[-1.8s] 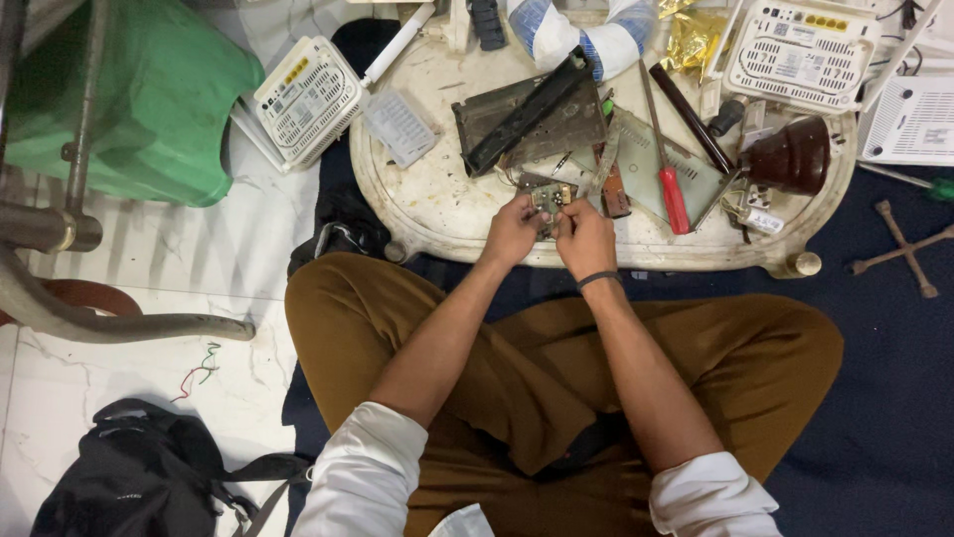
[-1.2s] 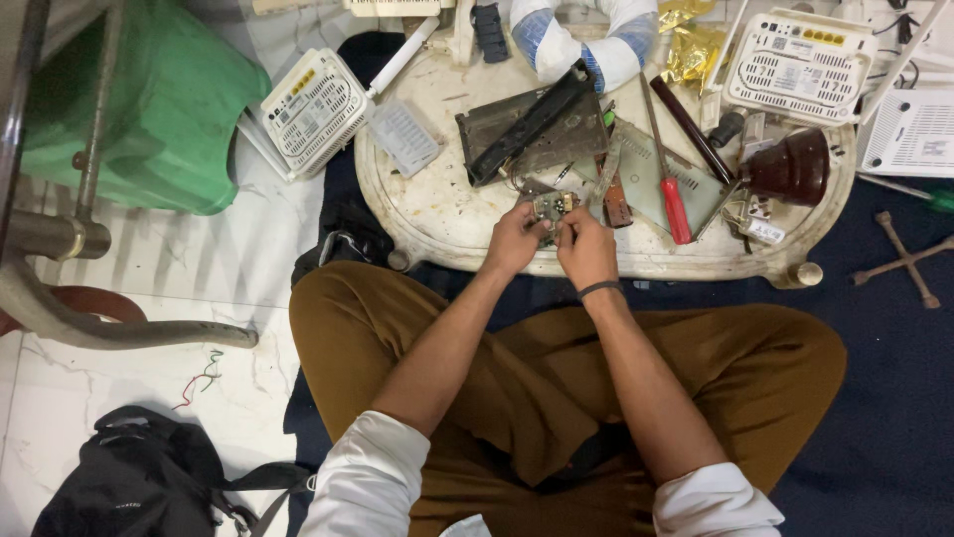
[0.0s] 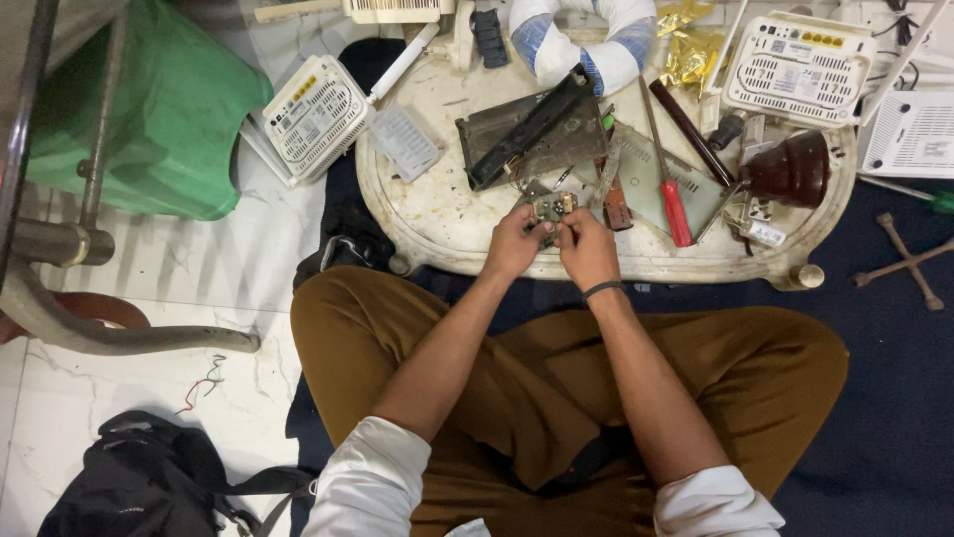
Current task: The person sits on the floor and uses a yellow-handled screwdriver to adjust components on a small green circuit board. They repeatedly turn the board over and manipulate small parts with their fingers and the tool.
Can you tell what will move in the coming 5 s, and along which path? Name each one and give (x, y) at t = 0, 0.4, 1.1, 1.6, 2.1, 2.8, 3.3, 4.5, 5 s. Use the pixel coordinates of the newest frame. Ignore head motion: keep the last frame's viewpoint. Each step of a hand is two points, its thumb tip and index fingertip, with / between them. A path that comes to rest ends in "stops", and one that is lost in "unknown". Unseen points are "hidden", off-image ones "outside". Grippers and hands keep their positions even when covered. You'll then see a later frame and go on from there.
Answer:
yellow-handled screwdriver: hidden hidden (562, 228) (561, 229) (558, 229) (558, 226) (557, 227) (583, 218) (591, 216)
left hand: (549, 224)/(543, 223) (548, 224)/(548, 215) (545, 222)/(543, 214) (542, 218)/(539, 209) (540, 215)/(536, 212) (540, 213)/(538, 211) (538, 212)/(535, 211) (538, 213)/(536, 203) (547, 210)/(546, 194)
right hand: (562, 226)/(565, 224) (560, 227)/(564, 225) (555, 229)/(561, 220) (551, 229)/(556, 222) (550, 232)/(556, 222) (549, 230)/(554, 219) (550, 231)/(553, 220) (561, 213)/(580, 191) (574, 205)/(583, 196)

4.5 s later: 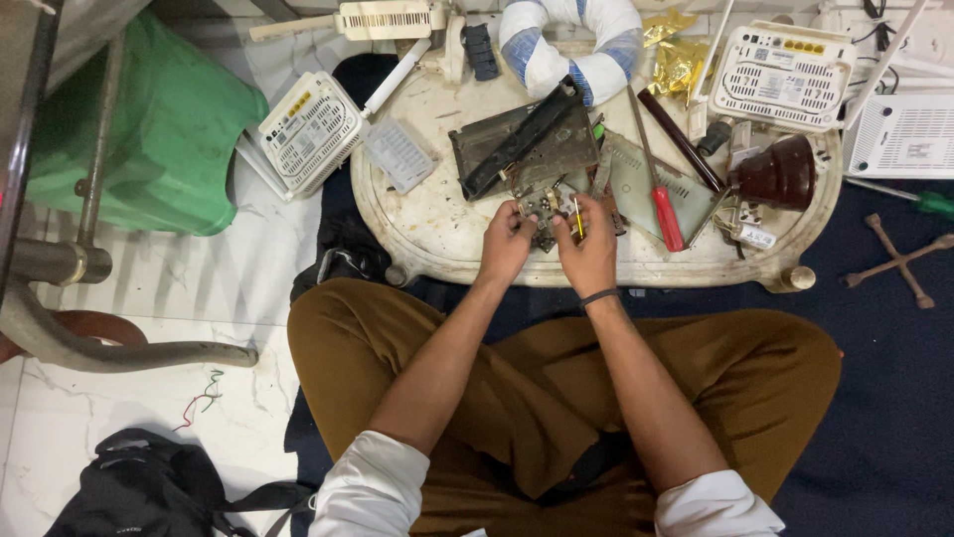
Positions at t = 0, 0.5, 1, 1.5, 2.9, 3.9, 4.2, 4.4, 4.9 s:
small green circuit board: (543, 207) (551, 207) (557, 210) (565, 212) (554, 212) (522, 212) (529, 212) (522, 209) (534, 218)
yellow-handled screwdriver: (578, 224) (587, 222) (591, 238) (592, 241) (594, 237) (563, 251) hidden hidden hidden
left hand: (534, 219)/(532, 209) (543, 216)/(542, 200) (558, 226)/(554, 201) (567, 232)/(560, 195) (560, 236)/(545, 187) (498, 201)/(524, 195) (509, 200)/(528, 185) (502, 203)/(518, 186) (529, 210)/(536, 205)
right hand: (557, 219)/(576, 197) (570, 211)/(578, 201) (581, 207)/(582, 196) (600, 199)/(590, 204) (576, 212)/(577, 208) (532, 247)/(530, 235) (557, 223)/(541, 220) (586, 206)/(570, 206) (565, 220)/(562, 195)

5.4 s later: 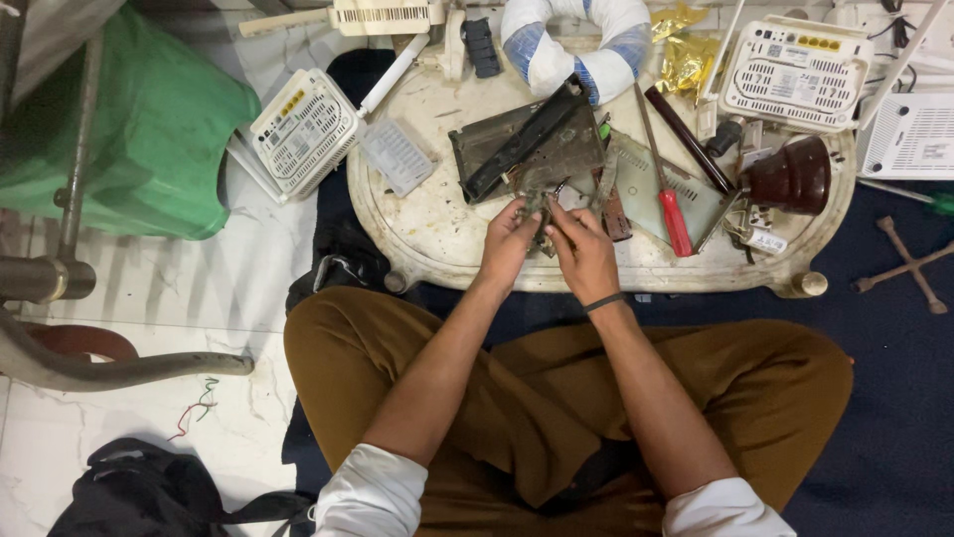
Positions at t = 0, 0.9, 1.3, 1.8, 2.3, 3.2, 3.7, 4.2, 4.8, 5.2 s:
yellow-handled screwdriver: hidden (551, 226) hidden hidden hidden hidden hidden hidden (583, 224) (584, 223)
left hand: (538, 217)/(545, 205) (543, 219)/(548, 207) (545, 220)/(546, 205) (543, 220)/(545, 202) (538, 215)/(542, 206) (539, 217)/(543, 212) (536, 218)/(540, 212) (534, 217)/(536, 210) (505, 201)/(533, 204) (526, 206)/(546, 206)
right hand: (549, 230)/(551, 198) (556, 232)/(555, 224) (562, 225)/(563, 217) (559, 225)/(560, 218) (562, 223)/(563, 217) (558, 229)/(555, 220) (557, 233)/(552, 225) (556, 235)/(552, 229) (565, 218)/(569, 202) (564, 214)/(562, 210)

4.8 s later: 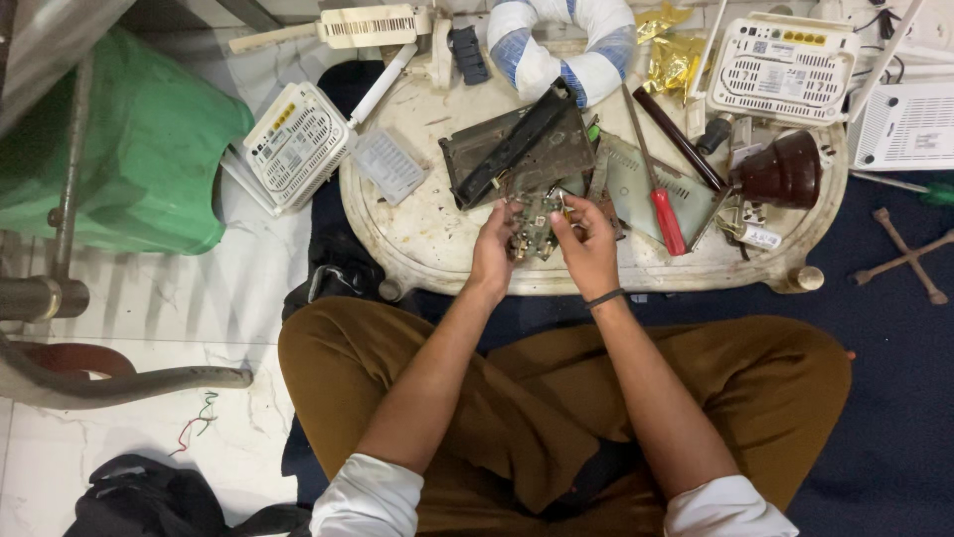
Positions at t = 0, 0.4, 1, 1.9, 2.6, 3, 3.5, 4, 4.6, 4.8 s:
yellow-handled screwdriver: (574, 224) (575, 222) (583, 211) (582, 221) (569, 228) (565, 228) (575, 220) (575, 222) (576, 224) (571, 250)
left hand: (496, 203)/(525, 205) (517, 207)/(537, 207) (526, 212)/(533, 203) (560, 234)/(536, 187) (540, 227)/(513, 182) (539, 227)/(514, 181) (537, 230)/(516, 187) (538, 226)/(515, 187) (544, 230)/(517, 191) (533, 225)/(514, 185)
right hand: (556, 218)/(560, 202) (554, 214)/(553, 211) (562, 209)/(571, 191) (561, 213)/(565, 202) (546, 220)/(554, 222) (542, 223)/(550, 225) (558, 212)/(558, 220) (555, 213)/(555, 217) (558, 214)/(565, 214) (558, 216)/(549, 226)

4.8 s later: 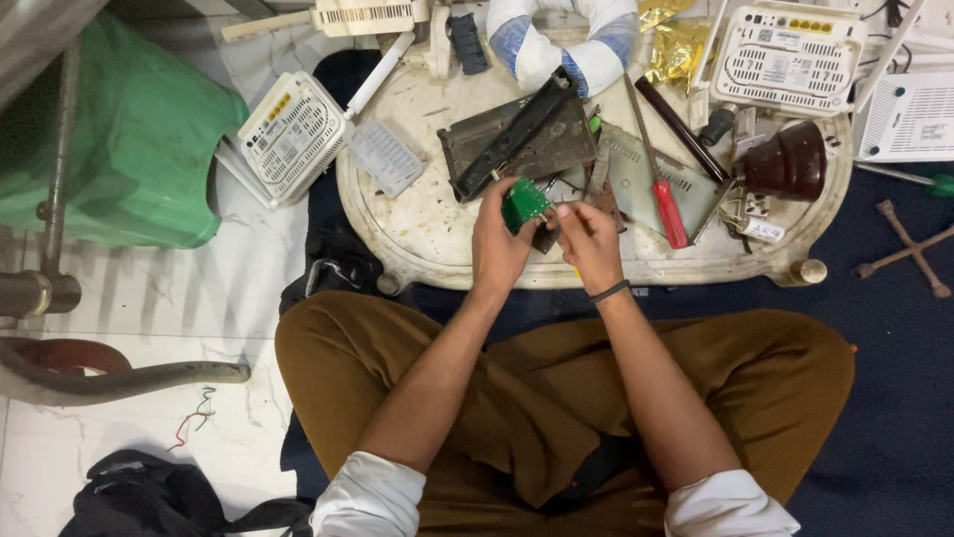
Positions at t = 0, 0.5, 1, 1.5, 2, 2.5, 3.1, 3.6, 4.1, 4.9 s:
small green circuit board: (525, 204) (530, 204) (530, 204) (529, 203) (525, 201) (537, 176) (551, 182) (551, 186) (546, 188) (542, 189)
yellow-handled screwdriver: (574, 246) (579, 242) (575, 242) (573, 234) (571, 224) (571, 230) (565, 226) (555, 226) (550, 229) (564, 235)
left hand: (535, 220)/(514, 179) (532, 225)/(523, 178) (536, 223)/(522, 178) (538, 222)/(524, 176) (537, 219)/(513, 173) (517, 208)/(532, 168) (511, 200)/(534, 176) (511, 195)/(536, 181) (510, 191)/(536, 199) (504, 193)/(530, 193)
right hand: (561, 210)/(551, 220) (559, 214)/(552, 225) (562, 208)/(551, 226) (560, 209)/(551, 224) (555, 217)/(558, 209) (552, 220)/(557, 204) (541, 221)/(546, 205) (536, 225)/(535, 214) (534, 231)/(529, 230) (535, 232)/(538, 224)

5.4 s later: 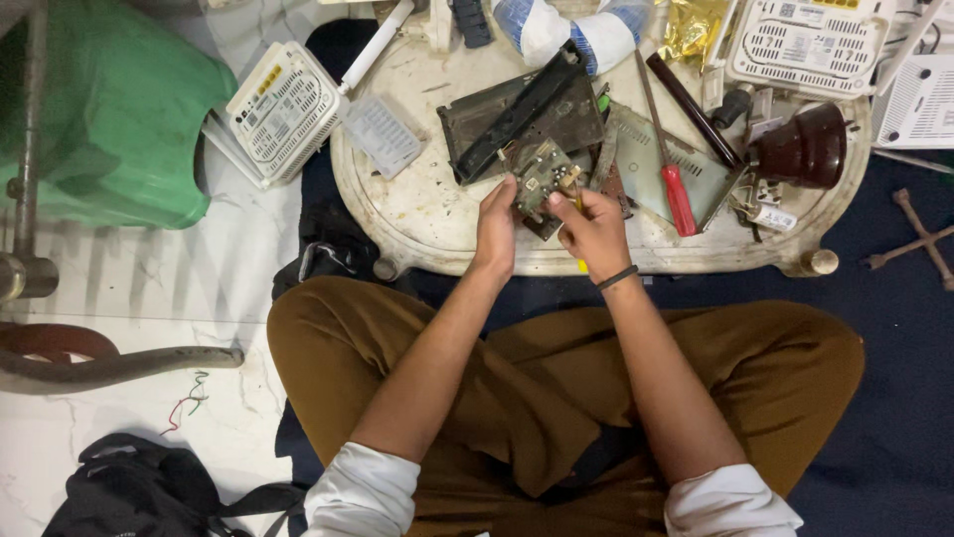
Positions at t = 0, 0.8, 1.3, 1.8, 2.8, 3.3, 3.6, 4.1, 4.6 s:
small green circuit board: (544, 179) (545, 181) (541, 178) (515, 169) (538, 175) (546, 177) (545, 177) (540, 176) (533, 174)
yellow-handled screwdriver: (580, 227) (572, 216) (571, 209) (580, 219) (589, 214) (591, 210) (590, 210) (581, 217) (579, 217)
left hand: (507, 176)/(536, 177) (508, 175)/(536, 187) (505, 176)/(532, 177) (476, 172)/(502, 171) (499, 174)/(525, 172) (511, 184)/(528, 166) (526, 177)/(540, 175) (530, 186)/(538, 176) (534, 188)/(535, 174)
right hand: (558, 200)/(551, 211) (547, 207)/(543, 210) (544, 207)/(548, 197) (549, 208)/(544, 200) (563, 191)/(569, 182) (572, 186)/(577, 169) (571, 187)/(574, 167) (555, 198)/(559, 190) (555, 198)/(557, 185)

